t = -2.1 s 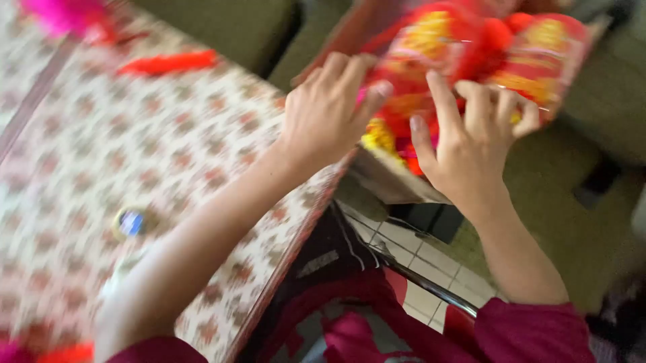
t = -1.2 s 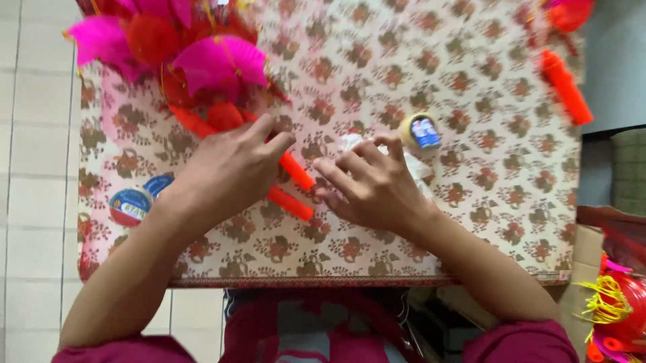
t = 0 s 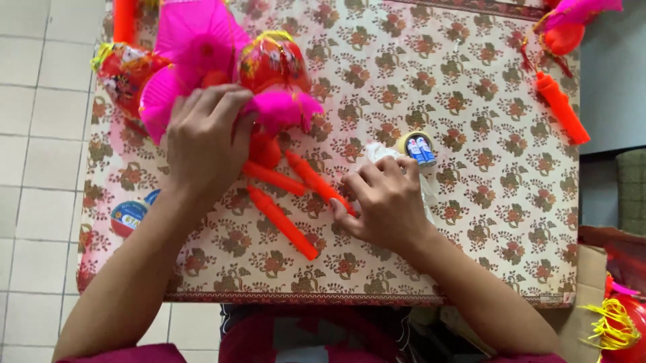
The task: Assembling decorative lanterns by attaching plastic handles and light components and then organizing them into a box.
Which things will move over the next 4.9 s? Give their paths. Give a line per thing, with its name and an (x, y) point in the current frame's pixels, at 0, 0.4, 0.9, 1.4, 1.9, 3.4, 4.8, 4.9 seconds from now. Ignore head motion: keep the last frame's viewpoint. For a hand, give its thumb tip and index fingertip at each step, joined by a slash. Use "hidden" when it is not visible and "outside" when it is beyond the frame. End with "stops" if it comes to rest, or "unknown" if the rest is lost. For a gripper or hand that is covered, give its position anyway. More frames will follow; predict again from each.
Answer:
red lantern with pink roof: (276, 79) (364, 164) (436, 140) (465, 121) (467, 90) (421, 92) stops
orange plastic handle tube: (283, 222) (283, 222) (305, 227) (325, 216) (289, 158) (319, 196) stops
orange handle cap: hidden hidden (351, 215) (363, 201) (329, 147) (361, 186) stops
left hand: (255, 111)/(252, 98) (320, 173)/(327, 179) (325, 201)/(319, 131) (355, 218)/(359, 196) (309, 162)/(306, 136) (341, 220)/(327, 169) (330, 195)/(327, 177) (325, 194)/(329, 182)
right hand: (336, 197)/(348, 183) (395, 185)/(418, 120) (459, 170)/(458, 106) (498, 166)/(507, 113) (475, 97)/(508, 76) (351, 202)/(362, 181) (345, 191)/(357, 177) (350, 186)/(357, 177)

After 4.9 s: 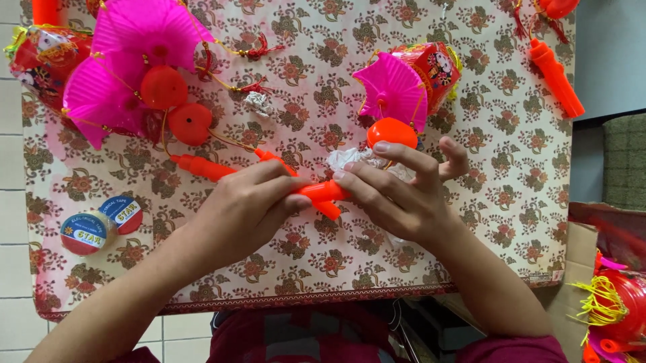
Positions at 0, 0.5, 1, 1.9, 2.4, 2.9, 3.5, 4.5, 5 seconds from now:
orange plastic handle tube: (303, 194) (306, 208) (302, 198) (294, 193) (300, 193) (305, 192) (296, 192) (309, 210) (294, 186)
orange handle cap: (340, 190) (339, 199) (401, 133) (302, 150) (302, 150) (302, 150) (302, 150) (302, 150) (297, 153)
blue and white battery: hidden hidden hidden (411, 140) (393, 135) (349, 188) hidden hidden hidden
blue and white battery: (407, 134) (407, 134) (407, 134) (407, 134) (407, 134) (407, 134) (407, 134) (341, 216) (316, 178)
left hand: (305, 199)/(309, 182) (310, 201)/(293, 228) (311, 206)/(329, 196) (311, 211)/(314, 187) (307, 207)/(324, 173) (321, 205)/(326, 168) (311, 201)/(315, 178) (326, 221)/(334, 196) (302, 193)/(314, 165)
right hand: (332, 188)/(340, 178) (336, 200)/(353, 213) (397, 147)/(411, 126) (394, 160)/(413, 134) (412, 145)/(423, 141) (355, 205)/(369, 188) (381, 154)/(393, 116) (331, 223)/(338, 196) (308, 159)/(299, 139)

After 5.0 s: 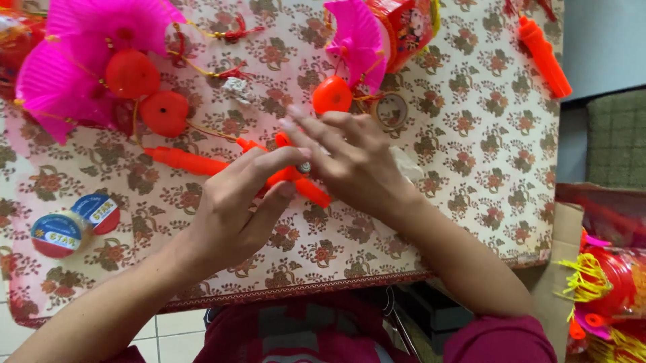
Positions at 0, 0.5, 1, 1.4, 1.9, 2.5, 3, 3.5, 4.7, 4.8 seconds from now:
orange handle cap: (284, 140) (318, 150) (314, 171) (319, 171) (329, 168) (339, 179) (340, 174) (337, 176) (331, 179) (330, 179)
left hand: (290, 182)/(302, 152) (287, 178)/(290, 141) (292, 186)/(301, 150) (296, 183)/(287, 164) (283, 183)/(287, 162) (299, 206)/(281, 156) (290, 181)/(284, 167) (294, 179)/(293, 162) (301, 190)/(287, 166) (297, 186)/(281, 170)
right hand: (295, 147)/(285, 125) (319, 149)/(320, 134) (317, 162)/(311, 161) (315, 176)/(316, 164) (328, 172)/(330, 167) (336, 191)/(340, 173) (335, 176)/(336, 155) (332, 182)/(332, 153) (332, 191)/(331, 169) (331, 194)/(332, 168)

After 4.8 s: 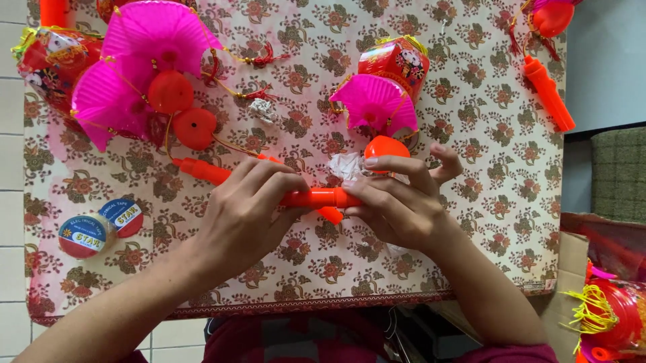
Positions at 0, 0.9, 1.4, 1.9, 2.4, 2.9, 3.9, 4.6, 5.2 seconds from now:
red lantern with pink roof: (387, 84) (387, 84) (387, 84) (387, 84) (387, 84) (381, 113) (392, 158) (377, 153) (382, 149)
orange plastic handle tube: (301, 198) (299, 201) (308, 208) (312, 209) (311, 199) (317, 223) (272, 154) (268, 169) (271, 156)
orange handle cap: (346, 198) (340, 198) (346, 209) (354, 202) (357, 198) (368, 233) (281, 118) (283, 143) (288, 126)
left hand: (312, 202)/(300, 187) (320, 214)/(315, 181) (304, 198)/(306, 203) (321, 217)/(327, 195) (321, 215)/(320, 193) (332, 237)/(345, 200) (272, 177)/(291, 143) (269, 177)/(294, 163) (267, 174)/(285, 162)
right hand: (345, 212)/(347, 188) (338, 205)/(339, 192) (343, 222)/(348, 200) (355, 212)/(352, 187) (441, 147)/(441, 134) (384, 138)/(399, 92) (420, 159)/(400, 154) (414, 166)/(380, 148) (422, 161)/(384, 139)

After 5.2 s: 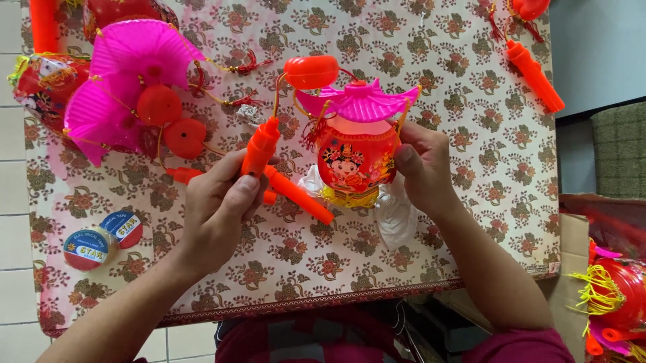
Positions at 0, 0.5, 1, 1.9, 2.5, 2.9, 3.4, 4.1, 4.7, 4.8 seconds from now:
red lantern with pink roof: (356, 143) (355, 144) (356, 146) (355, 145) (416, 65) (397, 76) (385, 94) stops
orange plastic handle tube: (255, 159) (253, 169) (257, 156) (256, 164) (261, 169) (266, 173) (291, 200) stops
orange handle cap: (270, 129) (265, 139) (271, 126) (270, 138) (298, 143) (305, 156) (323, 197) (324, 199) (331, 198) (331, 197)
left hand: (252, 176)/(271, 164) (244, 187)/(276, 164) (251, 174)/(274, 166) (253, 171)/(273, 173) (277, 177)/(262, 153) (281, 178)/(280, 160) (302, 203)/(310, 190) (308, 217)/(296, 186) (276, 190)/(282, 188) (309, 242)/(286, 196)
right hand: (400, 152)/(367, 134) (399, 153)/(364, 134) (399, 152)/(364, 127) (398, 153)/(364, 125) (404, 100)/(452, 54) (398, 105)/(424, 52) (311, 196)/(316, 174) (314, 204)/(320, 186) (317, 200)/(322, 184) (320, 196)/(324, 180)

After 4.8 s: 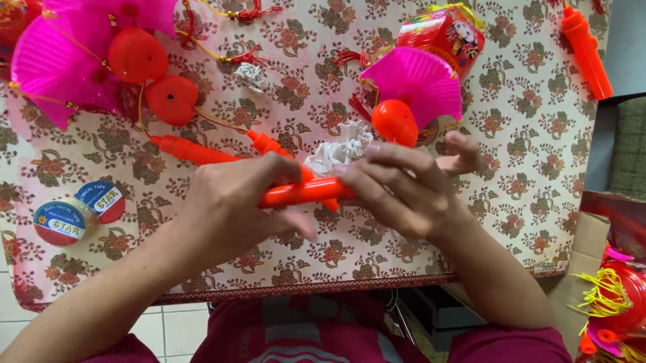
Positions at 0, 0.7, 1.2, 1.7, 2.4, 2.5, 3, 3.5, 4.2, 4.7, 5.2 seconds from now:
orange plastic handle tube: (301, 193) (304, 200) (297, 195) (299, 198) (297, 199) (293, 201) (298, 191) (296, 203) (295, 205) (295, 208) (293, 174)
orange handle cap: (346, 188) (341, 193) (333, 185) (331, 188) (329, 193) (328, 197) (347, 172) (336, 170) (311, 143) stops
blue and white battery: hidden hidden hidden hidden hidden hidden (326, 185) (337, 199) (456, 120) (445, 121) (431, 123)
left hand: (317, 238)/(293, 182) (324, 215)/(313, 189) (320, 214)/(311, 178) (305, 197)/(320, 178) (310, 183)/(292, 215) (317, 222)/(311, 206) (312, 186)/(307, 198) (322, 221)/(316, 192) (317, 220)/(309, 196) (318, 223)/(309, 198) (295, 185)/(310, 149)
right hand: (333, 185)/(340, 168) (338, 206)/(336, 177) (339, 192)/(334, 181) (336, 193)/(331, 182) (323, 192)/(327, 203) (337, 214)/(325, 203) (338, 180)/(343, 186) (330, 204)/(336, 182) (465, 113)/(467, 111) (458, 114)/(455, 106) (494, 88)/(476, 100)

